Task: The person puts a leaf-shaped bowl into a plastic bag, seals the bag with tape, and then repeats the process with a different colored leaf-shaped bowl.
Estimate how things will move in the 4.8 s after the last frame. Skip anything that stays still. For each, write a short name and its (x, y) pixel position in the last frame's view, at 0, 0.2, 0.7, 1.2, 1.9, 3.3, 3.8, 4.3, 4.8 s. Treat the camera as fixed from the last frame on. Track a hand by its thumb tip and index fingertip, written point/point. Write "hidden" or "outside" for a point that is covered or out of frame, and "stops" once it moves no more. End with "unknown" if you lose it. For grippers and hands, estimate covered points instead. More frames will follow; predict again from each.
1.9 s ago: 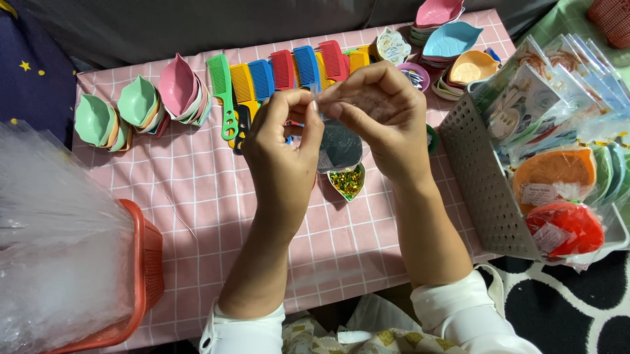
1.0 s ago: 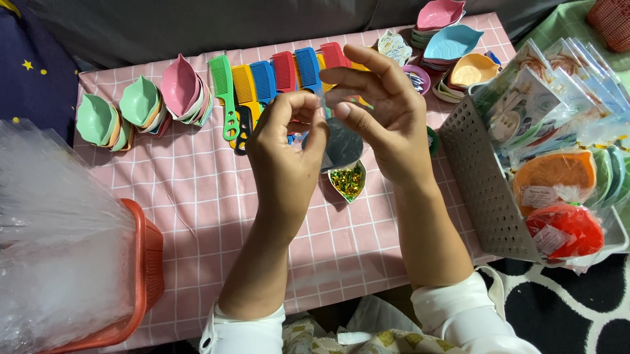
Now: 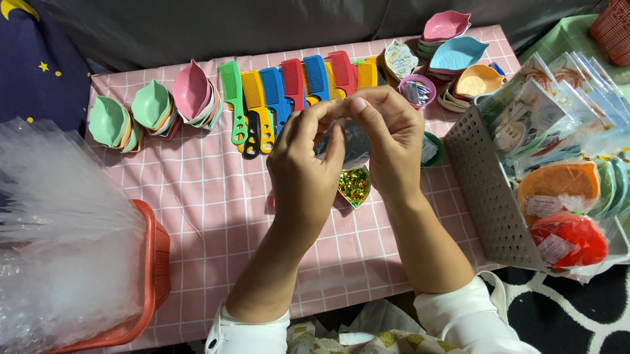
blue leaf-shaped bowl in clear bag: (350, 146) (352, 147) (342, 148) (350, 145) (348, 147) (346, 147) (353, 136) (346, 139) (370, 137)
left hand: (336, 121)/(335, 106) (341, 120)/(337, 105) (322, 112)/(319, 112) (334, 112)/(334, 112) (329, 114)/(331, 117) (332, 113)/(332, 113) (347, 123)/(345, 110) (339, 120)/(334, 119) (339, 127)/(347, 114)
right hand: (348, 101)/(339, 98) (351, 103)/(341, 104) (338, 114)/(335, 114) (349, 111)/(343, 116) (349, 114)/(336, 117) (347, 116)/(338, 113) (355, 112)/(343, 111) (352, 118)/(350, 111) (349, 120)/(349, 111)

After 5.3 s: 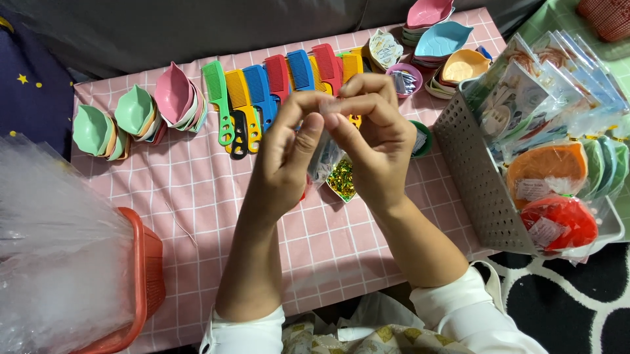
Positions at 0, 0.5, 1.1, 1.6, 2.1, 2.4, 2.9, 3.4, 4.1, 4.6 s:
blue leaf-shaped bowl in clear bag: (326, 155) (345, 173) (292, 173) (269, 197) (280, 205) (272, 200) (297, 214) (296, 214) (299, 220) (321, 216)
gold twist tie: hidden hidden hidden hidden hidden hidden hidden hidden (359, 168) (339, 178)
left hand: (313, 118)/(340, 105) (350, 137)/(364, 131) (272, 127)/(289, 129) (250, 157)/(264, 161) (267, 166)/(280, 173) (263, 162)/(271, 163) (294, 169)/(304, 175) (291, 167)/(303, 175) (297, 172)/(309, 182) (330, 179)/(341, 186)
right hand: (328, 115)/(329, 110) (350, 120)/(359, 117) (360, 135)/(356, 134) (366, 162)/(367, 158) (356, 179)/(353, 170) (355, 178)/(352, 172) (356, 169)/(351, 164) (351, 180)/(352, 172) (359, 170)/(358, 171) (342, 181)/(339, 180)

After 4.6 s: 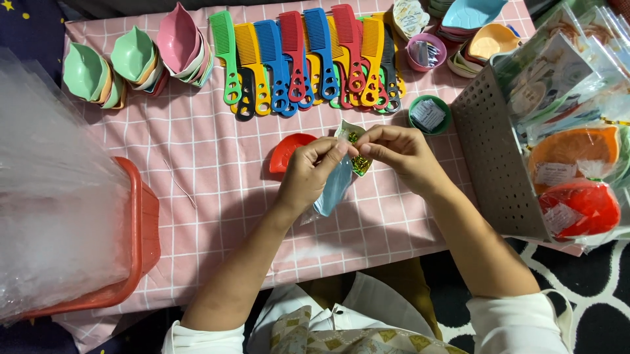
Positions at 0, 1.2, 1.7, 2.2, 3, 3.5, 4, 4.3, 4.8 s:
blue leaf-shaped bowl in clear bag: (334, 184) (327, 163) (347, 181) (353, 180) (356, 174) (350, 173) (343, 173) (344, 167) (346, 178)
gold twist tie: (356, 146) (363, 129) (341, 149) (342, 144) (348, 145) (346, 147) (350, 146) (349, 142) (354, 141)
left hand: (347, 144)/(358, 153) (335, 127)/(346, 133) (343, 142)/(338, 163) (341, 144)/(345, 143) (346, 149)/(348, 145) (345, 149)/(349, 146) (343, 145)/(336, 142) (348, 142)/(342, 141) (348, 142)/(346, 140)
right hand: (359, 149)/(356, 148) (370, 130)/(371, 129) (339, 156)/(342, 155) (342, 148)/(344, 146) (353, 144)/(349, 140) (348, 146)/(345, 141) (351, 147)/(347, 146) (353, 145)/(350, 142) (354, 142)/(362, 135)

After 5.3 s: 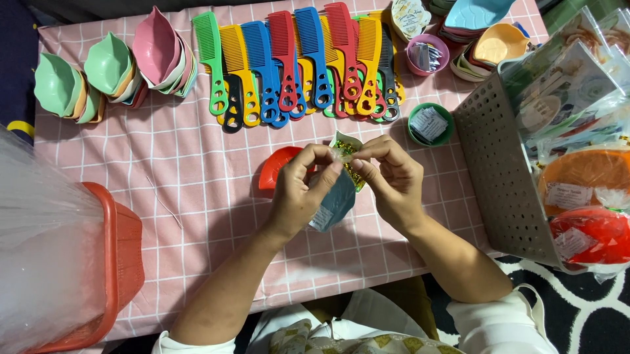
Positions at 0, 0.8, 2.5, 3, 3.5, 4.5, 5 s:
blue leaf-shaped bowl in clear bag: (334, 200) (410, 190) (413, 222) hidden hidden hidden hidden
gold twist tie: (348, 159) (400, 147) (396, 193) hidden hidden hidden hidden
left hand: (338, 164)/(339, 162) (265, 128)/(243, 101) (250, 123)/(241, 102) (252, 123)/(244, 100) (255, 124)/(247, 102) (253, 123)/(243, 101) (253, 123)/(240, 102)
right hand: (353, 161)/(354, 157) (408, 161)/(411, 148) (397, 243)/(422, 202) unknown

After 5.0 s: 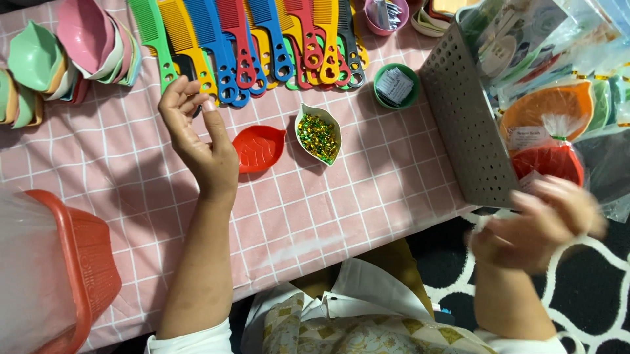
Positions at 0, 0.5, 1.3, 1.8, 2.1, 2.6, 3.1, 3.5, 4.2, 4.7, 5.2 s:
red leaf-shaped bowl: (258, 148) (258, 148) (256, 154) (259, 132) (318, 83) (316, 91) (313, 96) (291, 133) (283, 156) (279, 151) (279, 152)
clear plastic bag: hidden hidden hidden (125, 314) (285, 188) (288, 186) (286, 185) (286, 184) (282, 187) (274, 189) (273, 190)
left hand: (203, 104)/(184, 82) (199, 228)/(172, 215) (10, 338)/(14, 331) outside/(142, 323) (244, 161)/(249, 156) (267, 147)/(274, 141) (268, 148)/(274, 144) (266, 143)/(265, 129) (270, 155)/(278, 140) (262, 154)/(270, 137) (264, 154)/(272, 140)
right hand: (490, 218)/(522, 192) (284, 123)/(287, 114) (277, 136)/(285, 127) (292, 115)/(289, 111) (352, 61)/(347, 57) (347, 61)/(339, 58) (340, 66)/(336, 60) (304, 99)/(298, 96) (295, 113)/(288, 111) (399, 71)/(397, 71) (399, 62)/(397, 65)

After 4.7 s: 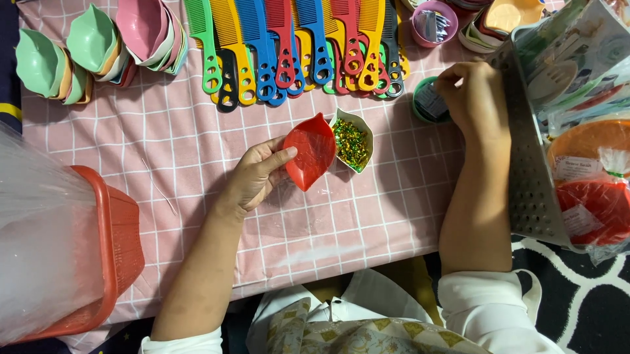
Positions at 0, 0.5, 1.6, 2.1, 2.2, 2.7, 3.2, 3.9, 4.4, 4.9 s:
red leaf-shaped bowl: (310, 151) (310, 153) (314, 150) (306, 177) (306, 181) (301, 182) (320, 134) (368, 93) (354, 97) (360, 98)
clear plastic bag: (300, 189) (299, 190) (309, 186) (308, 185) (307, 185) (307, 170) (326, 115) (370, 80) (357, 82) (363, 85)
small white paper label: hidden hidden (315, 143) (306, 173) (305, 178) (296, 180) (321, 146) (363, 120) (348, 120) (351, 122)
left hand: (294, 153)/(302, 137) (295, 154)/(304, 140) (301, 144)/(309, 136) (299, 144)/(308, 133) (300, 145)/(309, 133) (279, 147)/(300, 127) (268, 86)/(282, 71) (343, 21)/(352, 2) (324, 37)/(320, 39) (331, 48)/(334, 35)
right hand: (441, 84)/(438, 83) (442, 75)/(439, 77) (332, 125)/(322, 116) (310, 148)/(311, 134) (312, 146)/(310, 131) (326, 147)/(322, 139) (379, 83)/(392, 83) (373, 20)/(376, 1) (354, 41)/(361, 18) (352, 39)/(361, 12)

